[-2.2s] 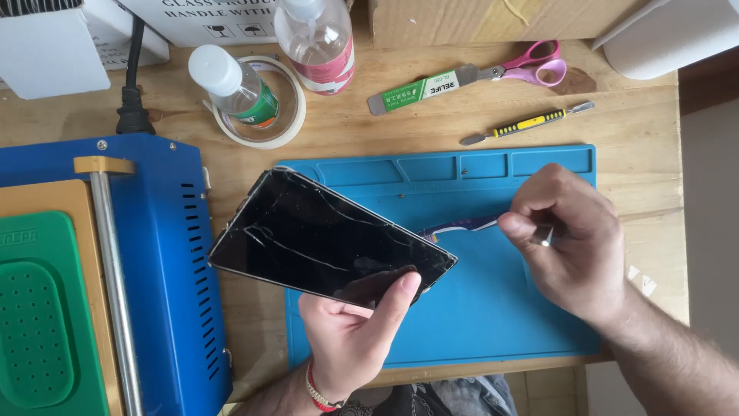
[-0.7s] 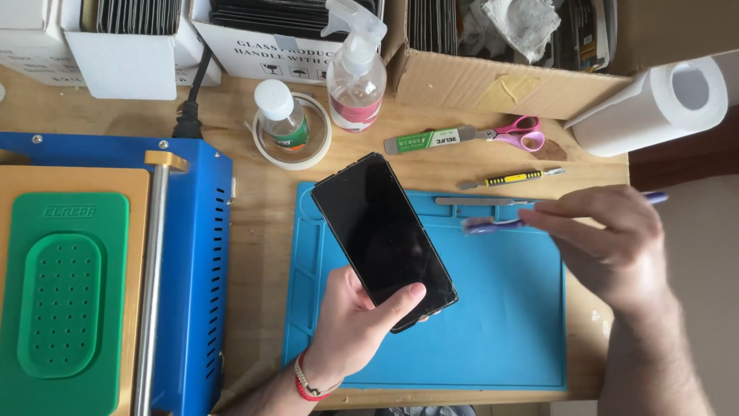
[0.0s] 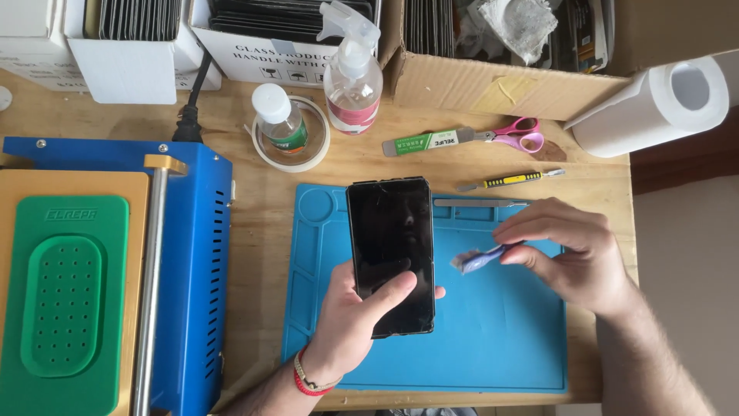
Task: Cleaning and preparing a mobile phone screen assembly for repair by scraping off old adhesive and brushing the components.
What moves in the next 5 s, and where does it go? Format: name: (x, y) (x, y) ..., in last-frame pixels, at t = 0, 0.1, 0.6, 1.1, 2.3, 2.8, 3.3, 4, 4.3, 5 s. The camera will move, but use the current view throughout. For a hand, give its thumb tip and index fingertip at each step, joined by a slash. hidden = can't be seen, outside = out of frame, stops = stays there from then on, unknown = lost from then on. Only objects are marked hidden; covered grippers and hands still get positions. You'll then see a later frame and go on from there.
cracked phone screen assembly: (391, 257) (386, 255) (403, 273) (402, 280) (436, 352) (399, 296) (423, 329) (441, 333) (444, 327) (440, 338)
purple and white toothbrush: (520, 243) (489, 287) (493, 265) (560, 224) (549, 220) (482, 311) (513, 252) (547, 247) (510, 262) (509, 294)
left hand: (413, 274)/(424, 255) (410, 266)/(423, 261) (422, 286)/(397, 308) (422, 293)/(431, 270) (447, 331)/(465, 329) (412, 272)/(417, 258) (443, 312)/(451, 287) (456, 322)/(469, 292) (460, 322)/(461, 297) (461, 325)/(453, 323)
right hand: (506, 258)/(500, 243) (485, 309)/(475, 288) (492, 271)/(486, 269) (531, 241)/(541, 214) (495, 245)/(496, 223) (477, 342)/(469, 318) (506, 264)/(508, 259) (545, 256)/(533, 248) (468, 272)/(475, 257) (454, 293)/(454, 282)

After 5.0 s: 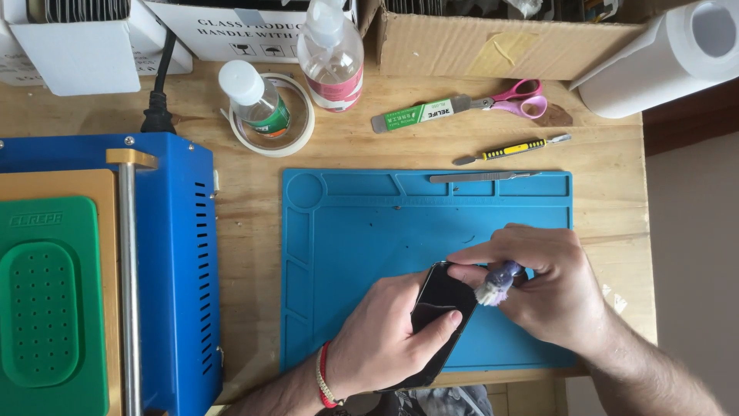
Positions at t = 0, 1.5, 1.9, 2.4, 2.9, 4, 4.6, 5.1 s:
cracked phone screen assembly: (439, 324) (438, 321) (449, 344) (432, 311) (431, 311) (445, 356) (433, 350) (431, 354)
purple and white toothbrush: (510, 275) (506, 275) (548, 294) (539, 241) (537, 251) (519, 278) (523, 218) (521, 229)
left hand: (460, 310)/(453, 306) (454, 311)/(465, 297) (463, 330)/(470, 287) (437, 288)/(430, 274) (443, 291)/(435, 281) (462, 334)/(465, 332) (453, 322)/(455, 321) (452, 323)/(439, 331)
right hand: (452, 277)/(452, 265) (459, 276)/(454, 259) (484, 299)/(490, 319) (484, 259)/(472, 275) (477, 273)/(473, 282) (518, 304)/(506, 295) (485, 247)/(496, 245) (493, 258)/(505, 254)

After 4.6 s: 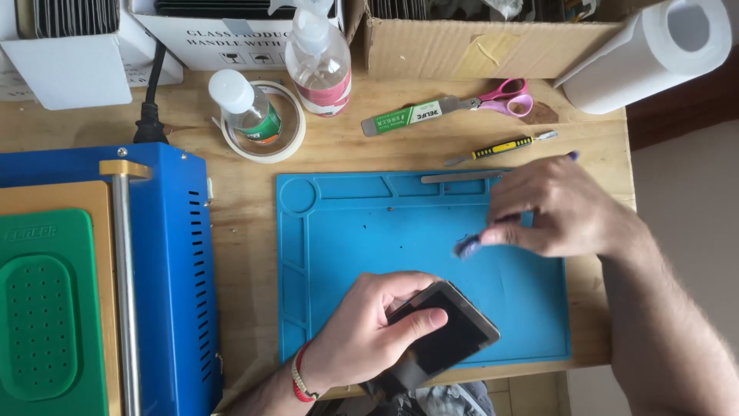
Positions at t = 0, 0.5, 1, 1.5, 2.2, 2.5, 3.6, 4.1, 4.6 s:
cracked phone screen assembly: (430, 343) (428, 346) (433, 357) (436, 361) (412, 302) (419, 312) (414, 331) (395, 320) (393, 318)
purple and white toothbrush: (513, 211) (510, 222) (514, 220) (520, 230) (491, 228) (486, 238) (509, 220) (490, 270) (506, 234)
left hand: (448, 314)/(450, 314) (447, 316)/(435, 324) (456, 325)/(432, 335) (458, 334)/(460, 333) (410, 269)/(416, 255) (420, 275)/(420, 283) (427, 283)/(436, 286) (395, 260)/(399, 272) (388, 260)/(380, 291)
right hand: (477, 241)/(488, 238) (485, 251)/(497, 247) (478, 250)/(492, 243) (492, 252)/(512, 253) (478, 238)/(477, 230) (477, 244)/(469, 246) (495, 235)/(496, 237) (494, 278)/(482, 281) (514, 244)/(504, 253)

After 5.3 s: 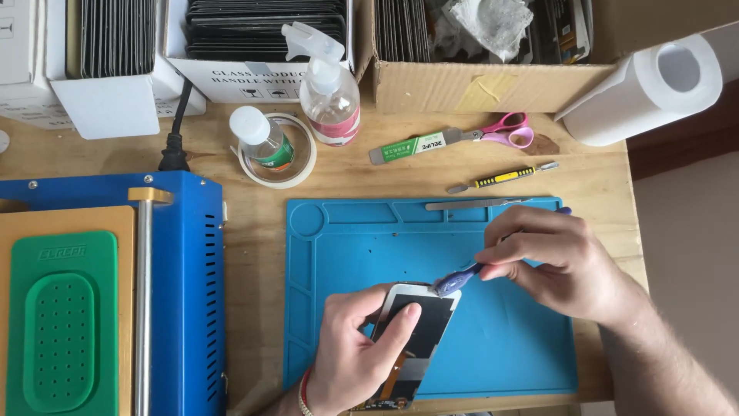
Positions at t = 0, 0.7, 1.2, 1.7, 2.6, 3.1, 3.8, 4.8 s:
cracked phone screen assembly: (409, 347) (390, 350) (409, 359) (357, 290) (357, 281) (353, 276) (356, 275) (361, 272)
purple and white toothbrush: (499, 257) (548, 226) (495, 246) stops
metal scalpel: (476, 203) (476, 203) (476, 203) (476, 203) (556, 192) (519, 219) (544, 233) (538, 223)
left hand: (416, 305)/(432, 303) (397, 301)/(369, 338) (426, 313)/(413, 333) (405, 298)/(403, 282) (402, 300)/(407, 276) (389, 315)/(404, 291) (401, 295)/(409, 279) (403, 293)/(408, 276)
right hand: (484, 267)/(481, 265) (517, 240)/(522, 240) (441, 332)/(443, 327) (452, 262)/(450, 244) (531, 217)/(529, 211) (477, 244)/(467, 230) (475, 248)/(474, 245) (474, 242)/(472, 242)

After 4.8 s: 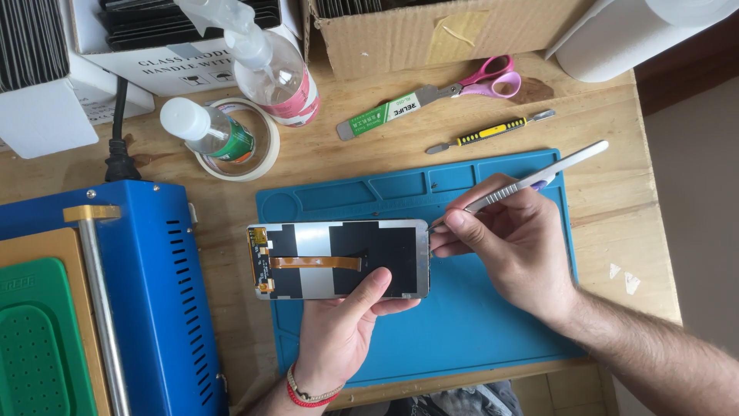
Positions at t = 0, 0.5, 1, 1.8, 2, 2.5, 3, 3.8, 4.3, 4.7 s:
cracked phone screen assembly: (338, 260) (330, 259) (331, 259) (429, 354) (433, 360) (421, 353) (420, 350) (423, 347) (430, 355) (319, 264)
metal scalpel: (520, 186) (508, 191) (503, 193) (501, 191) (510, 249) (523, 286) (475, 292) (494, 195) (507, 181) (517, 176)
left hand: (385, 277)/(389, 258) (378, 274)/(383, 272) (379, 275)/(377, 241) (426, 346)/(435, 349) (437, 346)/(447, 346) (429, 334)/(439, 325) (434, 326)/(443, 314) (429, 329)/(442, 315) (436, 338)/(441, 335) (365, 280)/(368, 300)
right hand: (449, 216)/(449, 215) (447, 230)/(446, 227) (440, 230)/(444, 224) (496, 228)/(473, 247) (459, 271)/(447, 292) (457, 292)/(450, 285) (447, 277)/(458, 281) (460, 241)/(476, 259) (458, 220)/(478, 224) (513, 189)/(469, 215)

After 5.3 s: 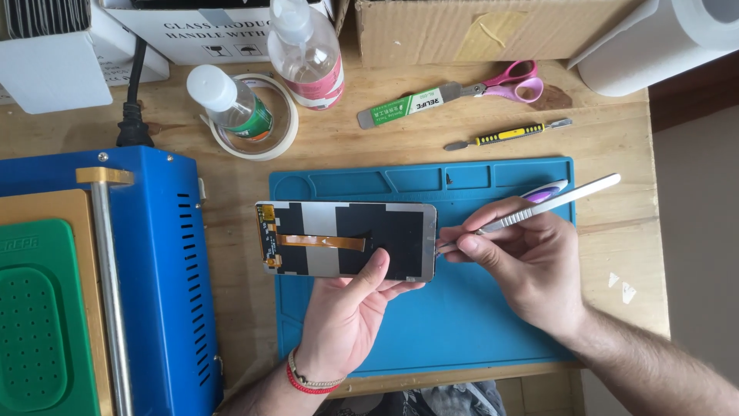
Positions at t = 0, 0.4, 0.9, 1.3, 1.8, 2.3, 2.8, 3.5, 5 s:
cracked phone screen assembly: (346, 240) (345, 240) (349, 239) (348, 239) (348, 237) (346, 234) (343, 232) (340, 229) (463, 210)
metal scalpel: (529, 213) (531, 214) (542, 214) (535, 215) (529, 209) (515, 196) (512, 198) (511, 206) (546, 168)
left hand: (384, 259)/(383, 289) (385, 256)/(400, 273) (386, 259)/(388, 274) (387, 255)/(401, 246) (386, 254)/(401, 254) (386, 246)/(403, 239) (383, 245)/(392, 240) (379, 245)/(379, 252) (137, 415)/outside
right hand: (464, 245)/(467, 230) (461, 237)/(462, 232) (471, 235)/(470, 233) (464, 236)/(465, 233) (460, 232)/(461, 229) (455, 217)/(455, 218) (451, 222)/(453, 221) (447, 230)/(448, 225) (509, 203)/(496, 200)

